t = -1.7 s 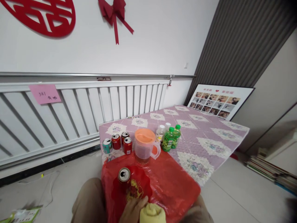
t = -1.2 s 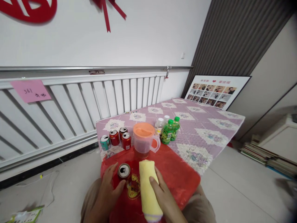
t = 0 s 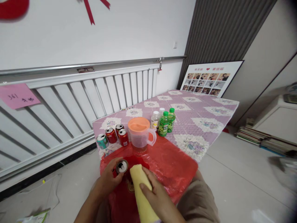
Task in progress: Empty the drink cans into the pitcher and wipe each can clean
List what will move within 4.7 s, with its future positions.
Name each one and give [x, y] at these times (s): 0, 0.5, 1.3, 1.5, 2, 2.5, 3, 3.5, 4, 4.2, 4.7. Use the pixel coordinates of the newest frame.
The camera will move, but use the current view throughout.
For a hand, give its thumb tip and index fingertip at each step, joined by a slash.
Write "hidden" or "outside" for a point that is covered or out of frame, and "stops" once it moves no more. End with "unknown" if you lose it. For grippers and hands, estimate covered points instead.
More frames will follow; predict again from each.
folded yellow towel: [144, 195] [141, 191] [138, 188] [138, 185] [140, 188] [138, 185] [139, 180] [140, 185] stops
right hand: [142, 183]/[141, 167] [139, 178]/[140, 164] [136, 176]/[136, 162] [138, 174]/[138, 158] [138, 178]/[136, 163] [137, 176]/[135, 161] [138, 172]/[136, 157] [139, 176]/[137, 162] [138, 179]/[136, 165] [138, 176]/[136, 162] [137, 179]/[135, 164]

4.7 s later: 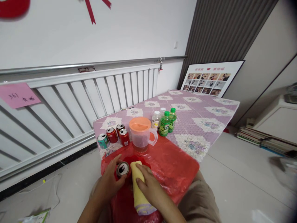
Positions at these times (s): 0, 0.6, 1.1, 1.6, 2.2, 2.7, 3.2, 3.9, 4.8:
folded yellow towel: [142, 188] [140, 183] [140, 178] [143, 182] [143, 186] [142, 186] [141, 180] [143, 183] [144, 183]
left hand: [122, 174]/[120, 155] [123, 173]/[120, 155] [121, 175]/[123, 155] [123, 173]/[121, 154] [121, 176]/[126, 157] [124, 172]/[123, 156] [125, 173]/[124, 155] [121, 178]/[129, 157] [120, 177]/[127, 157]
right hand: [139, 179]/[137, 164] [138, 175]/[136, 160] [139, 172]/[137, 157] [141, 174]/[139, 160] [141, 177]/[138, 162] [139, 177]/[137, 162] [139, 172]/[137, 157] [140, 174]/[137, 160] [141, 175]/[139, 161]

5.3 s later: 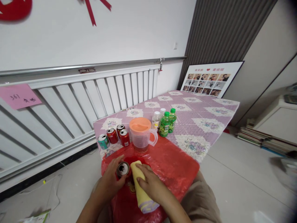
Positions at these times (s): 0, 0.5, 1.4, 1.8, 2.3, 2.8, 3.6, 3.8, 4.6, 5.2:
folded yellow towel: [143, 187] [142, 181] [144, 185] [144, 183] [140, 174] [142, 175] [146, 195] [143, 198] stops
left hand: [123, 174]/[124, 156] [120, 177]/[125, 156] [121, 175]/[121, 156] [121, 175]/[122, 154] [124, 172]/[119, 153] [120, 177]/[124, 155] [124, 174]/[125, 156] [125, 172]/[126, 159] [120, 176]/[127, 159] [128, 170]/[125, 156]
right hand: [139, 178]/[135, 163] [139, 174]/[135, 159] [140, 178]/[137, 163] [139, 175]/[136, 161] [138, 169]/[135, 154] [140, 171]/[136, 155] [142, 189]/[138, 171] [142, 196]/[136, 176] [142, 194]/[137, 174] [141, 197]/[138, 176]

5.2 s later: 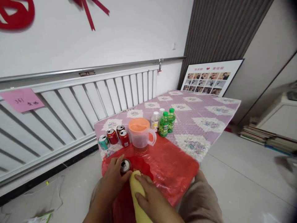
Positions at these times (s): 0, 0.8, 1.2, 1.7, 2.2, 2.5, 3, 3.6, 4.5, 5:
folded yellow towel: [140, 198] [143, 196] [144, 195] [145, 194] [144, 194] [144, 195] [144, 195] [143, 191] [139, 185] [140, 189]
left hand: [127, 170]/[124, 156] [123, 174]/[128, 156] [128, 174]/[127, 160] [123, 175]/[128, 157] [129, 172]/[125, 156] [122, 176]/[125, 155] [126, 173]/[125, 156] [124, 174]/[123, 158] [127, 172]/[124, 157] [120, 176]/[124, 156]
right hand: [139, 196]/[136, 176] [141, 191]/[138, 172] [142, 189]/[140, 172] [143, 187]/[141, 171] [143, 187]/[141, 171] [143, 187]/[141, 170] [142, 189]/[140, 172] [141, 183]/[140, 167] [140, 178]/[141, 162] [140, 180]/[140, 165]

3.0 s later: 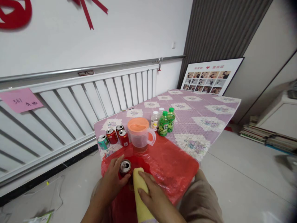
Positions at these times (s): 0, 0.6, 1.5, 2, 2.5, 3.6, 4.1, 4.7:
folded yellow towel: [143, 195] [142, 191] [138, 185] [139, 189] [140, 189] [170, 163] [171, 167] [173, 166]
left hand: [126, 173]/[124, 155] [123, 174]/[122, 157] [127, 172]/[124, 157] [120, 176]/[123, 155] [125, 173]/[122, 157] [126, 177]/[124, 161] stops
right hand: [141, 189]/[140, 172] [141, 183]/[139, 166] [139, 178]/[140, 162] [139, 180]/[140, 165] [141, 180]/[141, 165] [168, 171]/[165, 157] [176, 164]/[172, 154] [179, 161]/[175, 156]

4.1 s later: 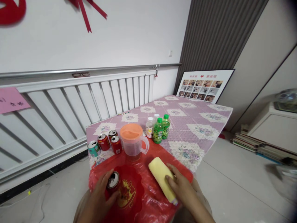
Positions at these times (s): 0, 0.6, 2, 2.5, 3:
red drink can: [115, 183] [114, 183] [114, 184] [115, 183] [121, 185]
folded yellow towel: [163, 179] [165, 177] [168, 177] stops
left hand: [114, 189]/[112, 171] [114, 189]/[113, 170] [114, 192]/[107, 169] [99, 186]/[100, 176] [103, 167]/[104, 162]
right hand: [169, 175]/[165, 164] [171, 172]/[168, 166] [146, 178]/[144, 163] [115, 197]/[120, 166] [117, 199]/[119, 171]

